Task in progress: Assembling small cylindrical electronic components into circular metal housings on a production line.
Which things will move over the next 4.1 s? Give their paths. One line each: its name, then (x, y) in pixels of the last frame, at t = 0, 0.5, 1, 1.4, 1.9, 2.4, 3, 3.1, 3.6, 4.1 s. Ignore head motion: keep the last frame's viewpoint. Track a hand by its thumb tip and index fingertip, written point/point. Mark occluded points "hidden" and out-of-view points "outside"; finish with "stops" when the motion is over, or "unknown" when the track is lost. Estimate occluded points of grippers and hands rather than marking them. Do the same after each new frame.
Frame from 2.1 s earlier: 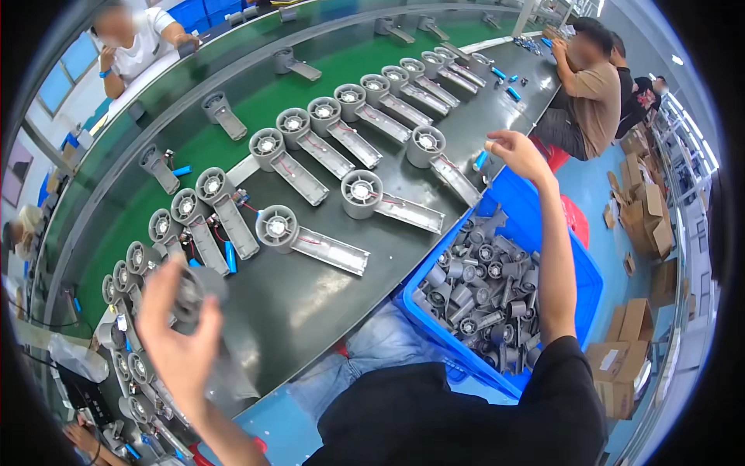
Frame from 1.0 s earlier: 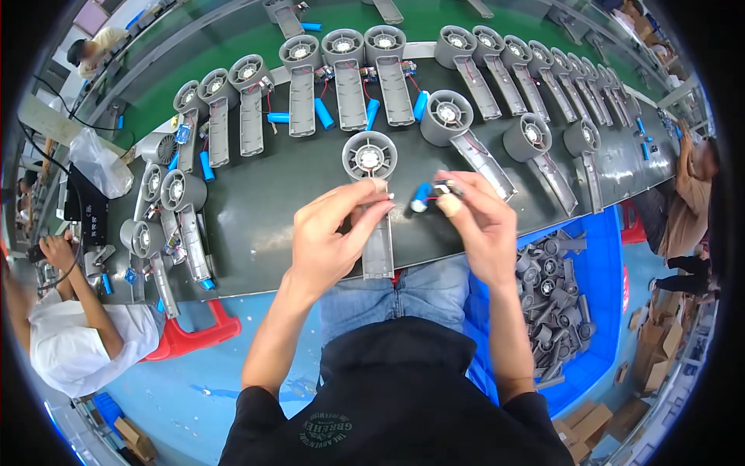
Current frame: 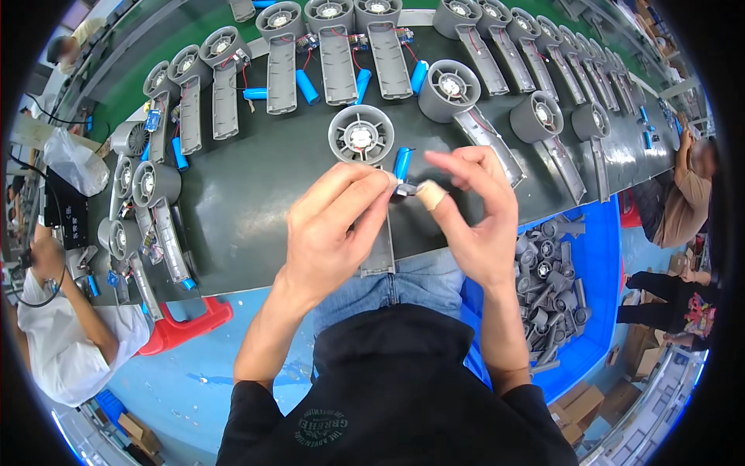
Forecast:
blue battery with circuit board: (403, 170) (415, 169) (416, 180) (423, 180) (412, 225) (408, 225) (414, 195) stops
left hand: (380, 191)/(386, 180) (386, 196)/(388, 183) (386, 193)/(386, 181) (386, 196)/(388, 184) (391, 202)/(394, 183) (388, 201)/(392, 181) (388, 201)/(396, 186) stops
right hand: (426, 194)/(424, 162) (410, 195)/(408, 182) (440, 220)/(449, 185) (449, 218)/(447, 186) (409, 206)/(409, 178) (411, 207)/(404, 174) (401, 209)/(408, 171) stops

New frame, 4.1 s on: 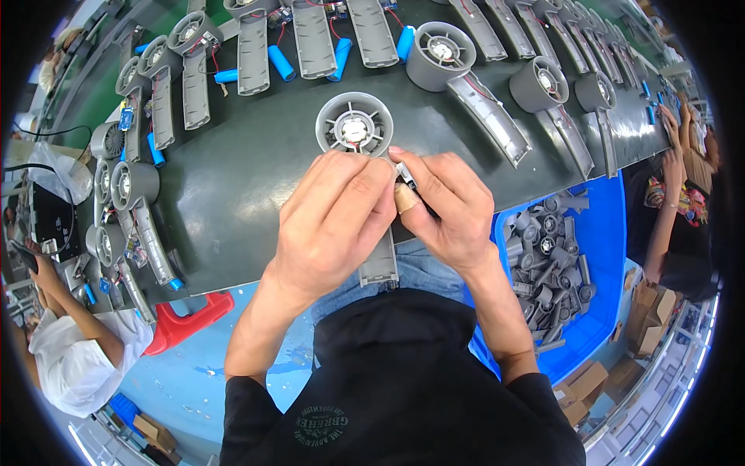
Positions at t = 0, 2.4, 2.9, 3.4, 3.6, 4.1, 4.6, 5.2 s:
gray fan housing: (356, 142) (359, 149) (359, 148) (363, 148) (363, 149) (366, 142) (385, 174) (442, 178)
blue battery with circuit board: (405, 177) (398, 181) (401, 182) (403, 184) (402, 184) (408, 180) (420, 199) (504, 199)
left hand: (379, 186)/(386, 171) (374, 193)/(379, 177) (378, 192)/(383, 176) (380, 195)/(385, 177) (381, 195)/(387, 176) (388, 192)/(393, 175) (381, 156)/(364, 76) (415, 167)/(394, 11)
right hand: (392, 192)/(395, 151) (398, 187)/(399, 167) (398, 193)/(401, 166) (402, 192)/(403, 167) (400, 195)/(402, 166) (403, 192)/(405, 163) (423, 188)/(423, 152) (459, 208)/(489, 151)

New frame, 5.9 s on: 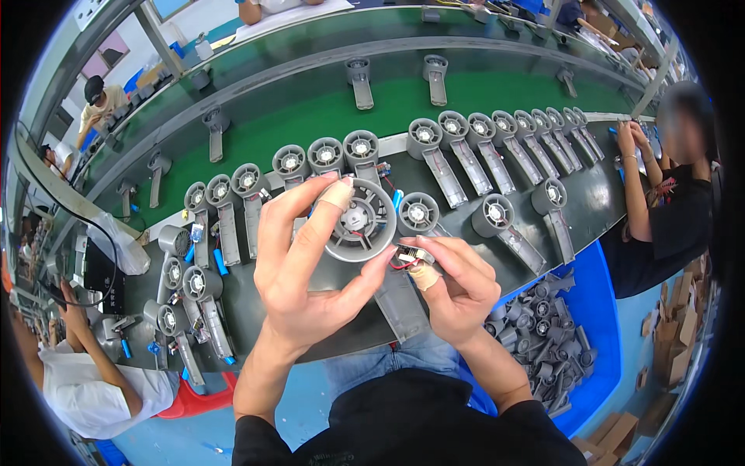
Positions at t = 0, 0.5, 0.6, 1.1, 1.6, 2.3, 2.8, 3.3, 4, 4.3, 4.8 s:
gray fan housing: (372, 245) (266, 99) (277, 97) (243, 117) stops
blue battery with circuit board: (413, 256) (294, 117) (301, 112) (264, 131) stops
gray fan housing: (215, 132) (215, 132) (215, 132) (195, 144) (148, 150) (141, 186) (125, 138) (596, 202) (603, 184) (582, 228) (354, 288)
gray fan housing: (157, 175) (157, 175) (157, 175) (157, 175) hidden hidden hidden (577, 174) (600, 190) (606, 195) (606, 195)
gray fan housing: (360, 82) (360, 82) (360, 82) (345, 83) (420, 42) (416, 58) (604, 148) (606, 191) (594, 193) stops
gray fan housing: (435, 78) (435, 78) (435, 78) (435, 78) (435, 78) (399, 74) (573, 143) (577, 168) (579, 201) stops
left hand: (374, 246)/(350, 181) (279, 86)/(260, 62) (287, 87)/(270, 71) (222, 127)/(194, 115) (161, 164)/(150, 168) (139, 197)/(136, 195) (135, 152)/(129, 143) (580, 226)/(573, 210) (605, 205)/(587, 191) (590, 254)/(578, 243) (364, 303)/(353, 300)
right hand: (412, 268)/(414, 236) (304, 92)/(307, 95) (304, 93)/(308, 96) (338, 101)/(366, 81) (403, 73)/(438, 65) (388, 86)/(418, 83) (576, 179)/(597, 165) (588, 201)/(596, 213) (600, 192)/(596, 190) (612, 171)/(617, 163) (618, 175)/(618, 177)

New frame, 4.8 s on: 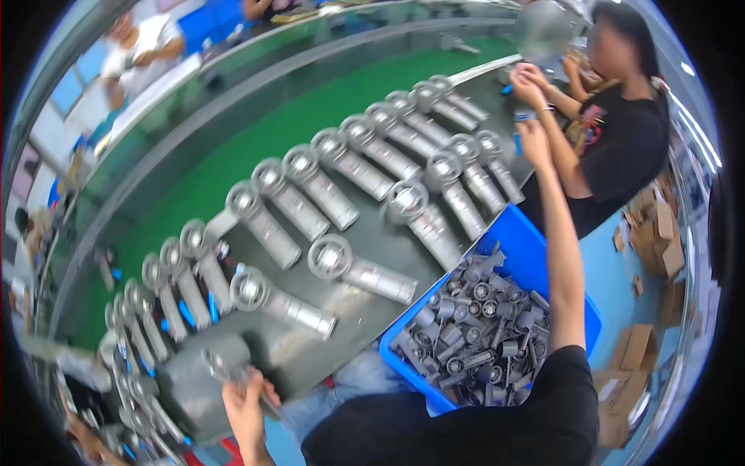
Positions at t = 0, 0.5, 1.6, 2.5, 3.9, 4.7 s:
blue battery with circuit board: (519, 137) (345, 326) (291, 362) (283, 371) (279, 378) (281, 381)
left hand: (255, 374)/(250, 372) (236, 379)/(236, 382) (271, 382)/(270, 371) (265, 364)/(253, 360) (258, 366)/(251, 360) (258, 367)/(251, 360)
right hand: (514, 123)/(516, 124) (353, 338)/(350, 341) (306, 363)/(299, 351) (281, 360)/(272, 344) (276, 362)/(261, 348) (276, 364)/(263, 352)

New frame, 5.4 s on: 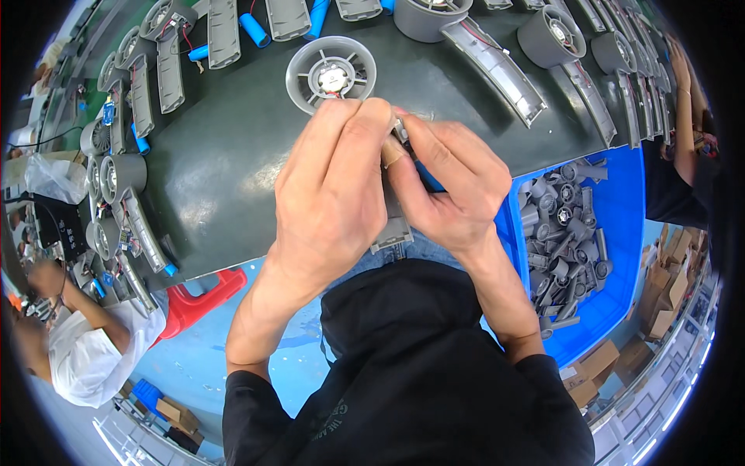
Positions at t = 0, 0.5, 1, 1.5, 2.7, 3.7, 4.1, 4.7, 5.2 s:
gray fan housing: (336, 93) (339, 94) (361, 124) hidden hidden hidden hidden hidden hidden
blue battery with circuit board: (424, 171) (431, 175) (414, 130) outside hidden hidden hidden hidden hidden
gray fan housing: (567, 65) (567, 65) (567, 65) (567, 65) (567, 65) (567, 65) (567, 73) (600, 88) (608, 86)
left hand: (368, 137)/(388, 110) (376, 143)/(393, 115) (365, 120)/(327, 24) unknown
right hand: (399, 146)/(399, 115) (395, 147)/(400, 118) (411, 139)/(414, 102) outside (542, 160)/(546, 156) (510, 156)/(513, 144) (588, 122)/(624, 104) (602, 129)/(626, 119) (476, 107)/(507, 63)

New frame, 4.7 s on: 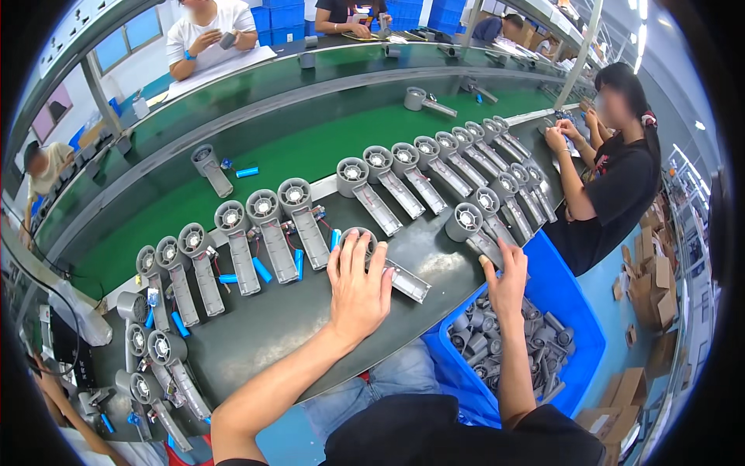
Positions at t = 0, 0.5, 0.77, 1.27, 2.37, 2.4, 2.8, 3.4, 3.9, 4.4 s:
gray fan housing: (382, 266) (383, 263) (445, 248) (453, 245) stops
left hand: (389, 273)/(381, 244) (378, 276)/(383, 248) (393, 286)/(398, 263) (397, 289)/(377, 304) (377, 288)/(380, 276) (378, 288)/(381, 276) (383, 288)/(388, 278) (384, 287)/(387, 279) (390, 287)/(392, 279) (390, 286)/(392, 281)
right hand: (488, 259)/(503, 240) (395, 296)/(407, 261) (451, 280)/(464, 253) (400, 297)/(409, 305) (534, 194)/(526, 198) (535, 193)/(527, 197) (528, 193)/(526, 195) (522, 148)/(524, 150) (497, 156)/(498, 144) (508, 138)/(515, 141)

